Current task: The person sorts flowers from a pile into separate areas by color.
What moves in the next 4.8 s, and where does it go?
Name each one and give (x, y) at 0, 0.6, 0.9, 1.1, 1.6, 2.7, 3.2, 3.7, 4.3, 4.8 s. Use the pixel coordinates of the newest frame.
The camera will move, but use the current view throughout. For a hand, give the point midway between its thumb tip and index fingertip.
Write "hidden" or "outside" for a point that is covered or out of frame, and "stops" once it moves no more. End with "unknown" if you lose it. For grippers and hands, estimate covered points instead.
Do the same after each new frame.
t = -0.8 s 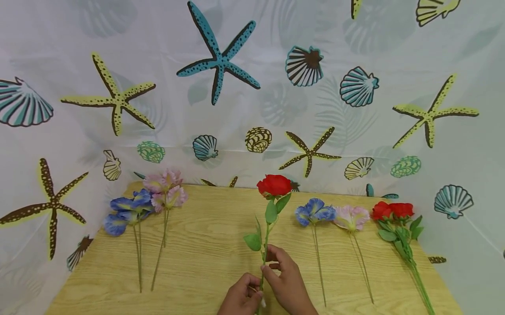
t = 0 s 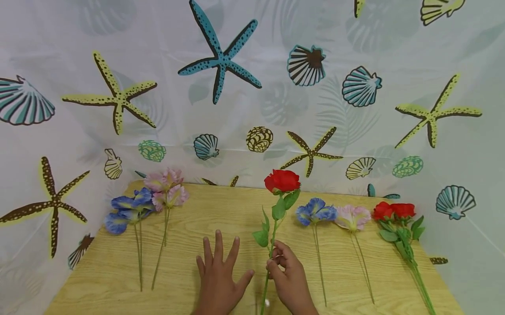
red rose with leafy stem: (278, 210) (284, 206) (293, 206) (306, 204) (356, 202) (399, 222) stops
pink flower: (164, 182) (164, 182) (164, 182) (164, 182) (164, 182) (166, 184) (178, 185) (192, 185) (212, 184) (229, 184)
pink flower: (170, 199) (170, 199) (170, 199) (170, 199) (170, 199) (170, 199) (174, 203) (179, 192) (183, 193) (183, 193)
left hand: (248, 249) (237, 242) (222, 238) (211, 235) (190, 234) (179, 241) (185, 245) (196, 239) (214, 244) (230, 248)
right hand: (270, 245) (279, 242) (291, 241) (307, 238) (360, 228) (409, 247) (403, 247) (400, 234) (357, 225) (308, 223)

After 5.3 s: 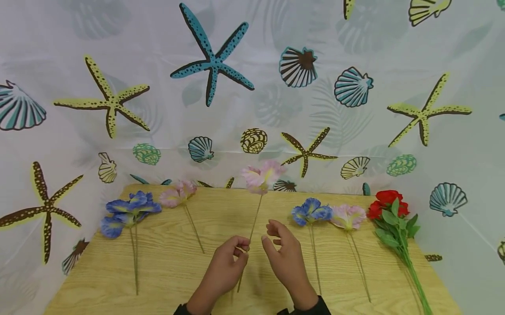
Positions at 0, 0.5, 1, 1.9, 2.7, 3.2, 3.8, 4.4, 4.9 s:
pink flower: (263, 180) (275, 181) (289, 181) (319, 185) (356, 203) (352, 210) (358, 208) stops
pink flower: (179, 194) (179, 194) (179, 194) (179, 194) (186, 193) (187, 197) (188, 198) (192, 196) (209, 191)
left hand: (251, 244) (260, 248) (253, 232) (214, 226) (198, 229) (196, 235) (196, 237) (198, 237) (205, 235)
right hand: (266, 224) (264, 221) (275, 219) (313, 221) (360, 237) (357, 244) (360, 245) (358, 241) (349, 235)

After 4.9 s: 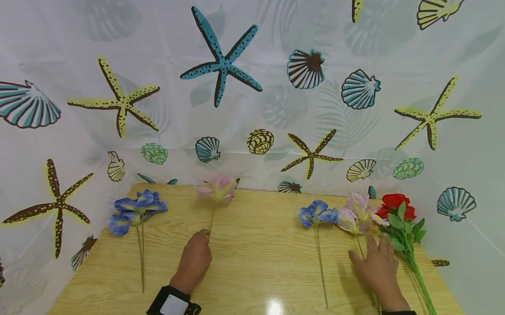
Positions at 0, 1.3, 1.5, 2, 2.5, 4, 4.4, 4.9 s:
pink flower: (216, 191) (274, 201) (275, 202) (287, 201) (316, 203) (373, 210) (360, 209) (359, 208)
left hand: (211, 235) (264, 263) (267, 265) (267, 258) (259, 251) (169, 236) (153, 249) (148, 250)
right hand: (354, 238) (268, 232) (268, 234) (280, 229) (307, 228) (372, 232) (367, 236) (372, 232)

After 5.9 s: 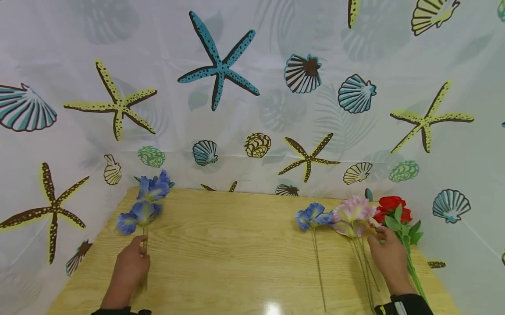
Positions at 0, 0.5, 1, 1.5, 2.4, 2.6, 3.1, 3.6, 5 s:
blue flower: (154, 189) (179, 182) (211, 195) (242, 202) (270, 210) (273, 212) (288, 205) (300, 201) (312, 207)
left hand: (154, 241) (179, 241) (213, 256) (238, 267) (265, 282) (263, 284) (266, 267) (245, 257) (155, 246)
right hand: (371, 227) (363, 225) (327, 233) (290, 240) (264, 251) (265, 249) (278, 243) (295, 237) (318, 234)

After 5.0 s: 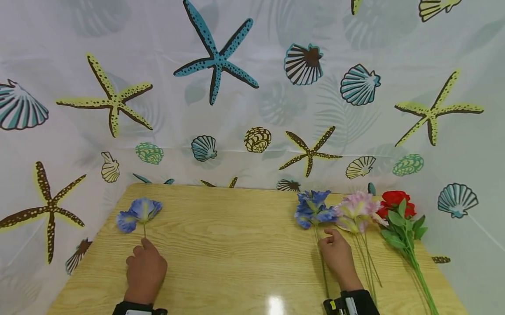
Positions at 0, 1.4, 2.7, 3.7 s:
blue flower: (313, 206) (281, 216) stops
blue flower: (139, 214) (211, 203) (272, 205) (293, 200)
left hand: (155, 244) (207, 248) (265, 269) (243, 253)
right hand: (320, 230) (317, 230) (266, 238) (295, 228)

